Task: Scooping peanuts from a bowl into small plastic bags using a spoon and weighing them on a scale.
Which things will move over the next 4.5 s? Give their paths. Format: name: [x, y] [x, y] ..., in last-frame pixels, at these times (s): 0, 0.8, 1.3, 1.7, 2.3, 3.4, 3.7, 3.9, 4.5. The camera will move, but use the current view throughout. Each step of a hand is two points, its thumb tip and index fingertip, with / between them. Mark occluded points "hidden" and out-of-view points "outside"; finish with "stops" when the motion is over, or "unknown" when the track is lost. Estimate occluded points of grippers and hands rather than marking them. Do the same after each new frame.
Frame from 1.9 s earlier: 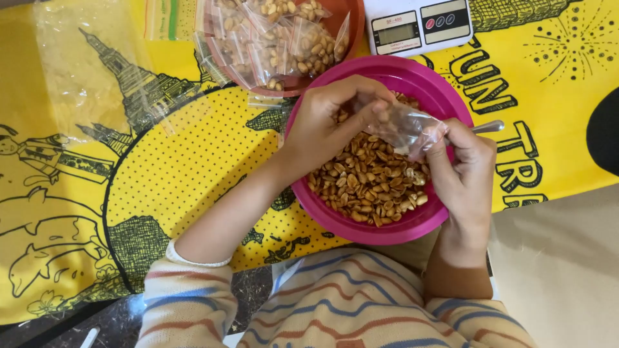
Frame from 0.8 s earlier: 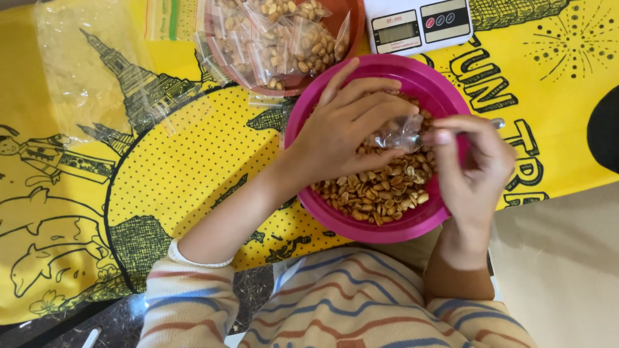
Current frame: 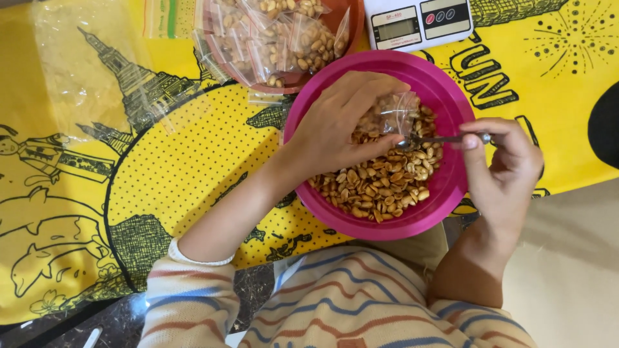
metal spoon: [447, 140] [479, 180] [447, 181] [428, 174] [436, 157] [419, 159] [430, 145] [437, 140] [483, 141]
small clear zip bag: [391, 116] [390, 109] [389, 110] [387, 109] [373, 93] stops
left hand: [400, 139]/[404, 90] [400, 131]/[400, 85] [399, 133]/[401, 86] [399, 132]/[399, 85] [391, 116]/[381, 64] [392, 116]/[387, 65] [391, 114]/[385, 64] stops
right hand: [468, 132]/[467, 127] [514, 162]/[506, 165] [468, 158]/[446, 175] [455, 138]/[434, 159] [483, 163]/[463, 153] [409, 159]/[412, 162] [432, 142]/[432, 144] [454, 134]/[450, 138] [521, 133]/[509, 139]

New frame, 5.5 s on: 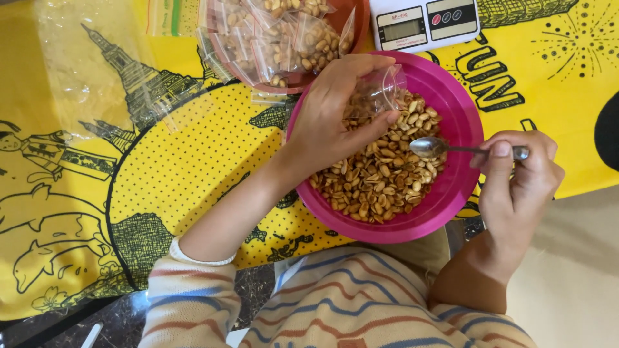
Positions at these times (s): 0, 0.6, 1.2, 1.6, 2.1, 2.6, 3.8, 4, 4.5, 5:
metal spoon: [466, 149] [452, 156] [466, 146] [465, 159] [448, 154] [481, 140] [441, 144] [448, 140] [452, 138] [448, 148]
small clear zip bag: [381, 92] [381, 92] [380, 92] [375, 88] [376, 90] [386, 105] [407, 139] [412, 125] [417, 121] [411, 141]
left hand: [397, 114]/[390, 65] [396, 114]/[391, 64] [395, 113]/[389, 63] [390, 106]/[385, 59] [391, 110]/[387, 61] [399, 128]/[403, 81] [412, 162]/[425, 121] [399, 119]/[417, 81] [382, 99]/[397, 87] [409, 153]/[431, 116]
right hand: [503, 137]/[485, 147] [478, 143]/[463, 149] [507, 145]/[492, 146] [503, 142]/[485, 154] [483, 136]/[467, 144] [540, 127]/[520, 136] [470, 143]/[458, 144] [488, 148]/[476, 144] [502, 152]/[488, 145] [478, 153]/[467, 149]

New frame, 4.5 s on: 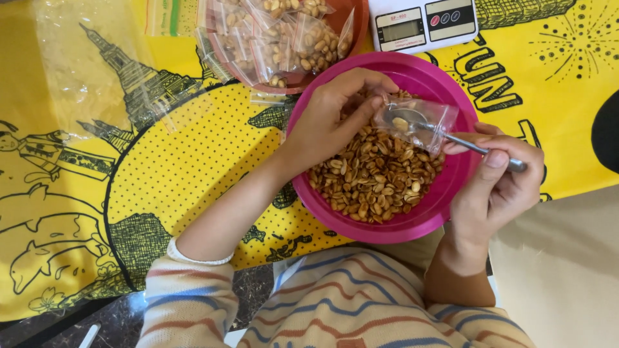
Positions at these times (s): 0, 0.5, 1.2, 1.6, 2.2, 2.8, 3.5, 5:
metal spoon: [451, 138] [447, 149] [436, 150] [431, 149] [506, 161] [450, 166] [469, 153] [490, 152]
small clear zip bag: [416, 122] [410, 142] [399, 137] [394, 135] [392, 118] [389, 114] [385, 113] [390, 131]
left hand: [381, 99]/[396, 87] [408, 154]/[429, 117] [413, 160]/[424, 117] [410, 159]/[418, 111] [407, 137]/[411, 92] [404, 135]/[407, 91] [403, 136]/[403, 89] [404, 157]/[410, 111]
right hand: [500, 152]/[487, 145] [477, 154]/[465, 150] [474, 172]/[457, 161] [469, 175]/[454, 162] [582, 174]/[556, 164] [479, 136]/[458, 152] [524, 145]/[500, 149] [571, 150]/[538, 152]

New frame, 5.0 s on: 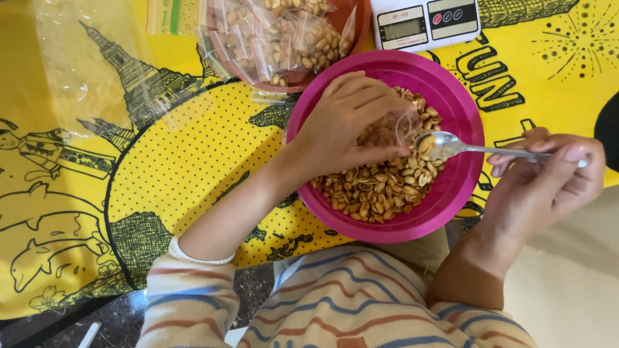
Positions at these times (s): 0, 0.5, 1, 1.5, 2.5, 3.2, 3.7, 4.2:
metal spoon: [493, 151] [464, 157] [488, 146] [478, 142] [486, 134] [462, 133] [461, 139] [474, 142]
small clear zip bag: [393, 130] [389, 136] [385, 108] stops
left hand: [407, 155]/[413, 109] [406, 162]/[414, 116] [405, 130]/[403, 88] stops
right hand: [577, 149]/[542, 151] [511, 186]/[503, 175] [552, 149]/[521, 146] [511, 133]/[490, 146] [528, 141]/[506, 137] [497, 122]/[475, 129] [498, 122]/[479, 135] [524, 121]/[503, 136]

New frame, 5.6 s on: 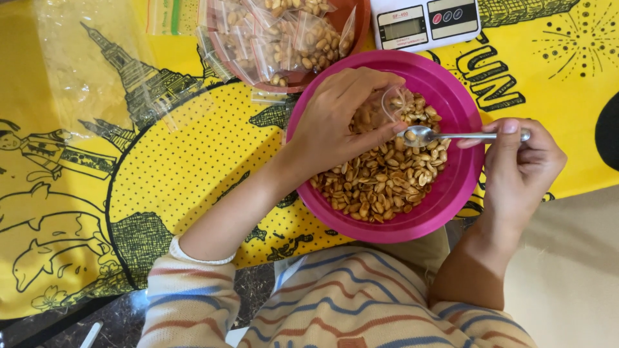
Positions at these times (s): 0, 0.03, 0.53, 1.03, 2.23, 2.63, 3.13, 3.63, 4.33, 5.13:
metal spoon: [463, 136] [463, 135] [456, 138] [444, 144] [480, 154] [455, 150] [509, 149] [460, 149] [470, 145] [475, 149]
small clear zip bag: [382, 108] [382, 108] [382, 108] [384, 108] [391, 129] [389, 133] [388, 110] stops
left hand: [403, 130]/[402, 84] [403, 130]/[402, 84] [404, 130]/[402, 85] [404, 130]/[403, 85] [408, 153]/[411, 105] [409, 150]/[411, 118] [404, 131]/[407, 91] stops
right hand: [509, 115]/[486, 130] [509, 115]/[487, 129] [492, 121]/[474, 131] [469, 126]/[455, 139] [535, 166]/[515, 158] [497, 151]/[477, 158] [596, 188]/[560, 171] [492, 130]/[474, 146] [523, 122]/[498, 140] [515, 131]/[495, 148]

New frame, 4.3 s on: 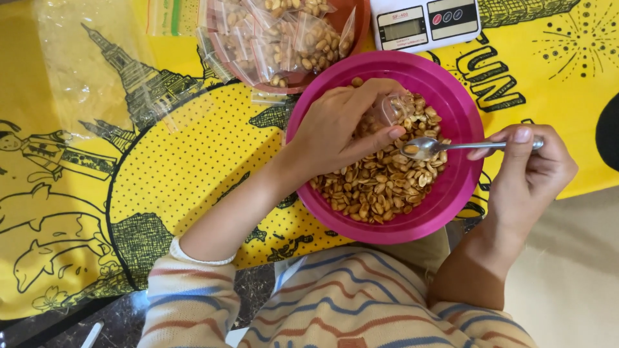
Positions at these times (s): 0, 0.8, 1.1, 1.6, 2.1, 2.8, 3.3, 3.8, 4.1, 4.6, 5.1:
metal spoon: [470, 146] [475, 150] [473, 151] [462, 146] [471, 151] [468, 151] [467, 152] [455, 161] [450, 162] [486, 150] [474, 154]
small clear zip bag: [385, 112] [385, 111] [385, 111] [385, 111] [386, 111] [385, 112] [383, 114] [384, 116] [386, 117] [390, 129] [393, 133]
left hand: [399, 132]/[404, 94] [400, 130]/[404, 92] [400, 129]/[403, 93] [399, 129]/[402, 94] [401, 130]/[404, 95] [399, 131]/[404, 95] [401, 135]/[403, 98] [404, 137]/[404, 100] [403, 137]/[403, 100] [405, 153]/[410, 109] [408, 158]/[409, 117]
right hand: [523, 123]/[498, 141] [516, 132]/[495, 148] [517, 135]/[494, 151] [500, 125]/[479, 139] [517, 126]/[498, 142] [514, 117]/[489, 138] [509, 119]/[484, 138] [479, 141]/[466, 151] [473, 137]/[469, 132] [559, 133]/[533, 139] [531, 180]/[519, 168]

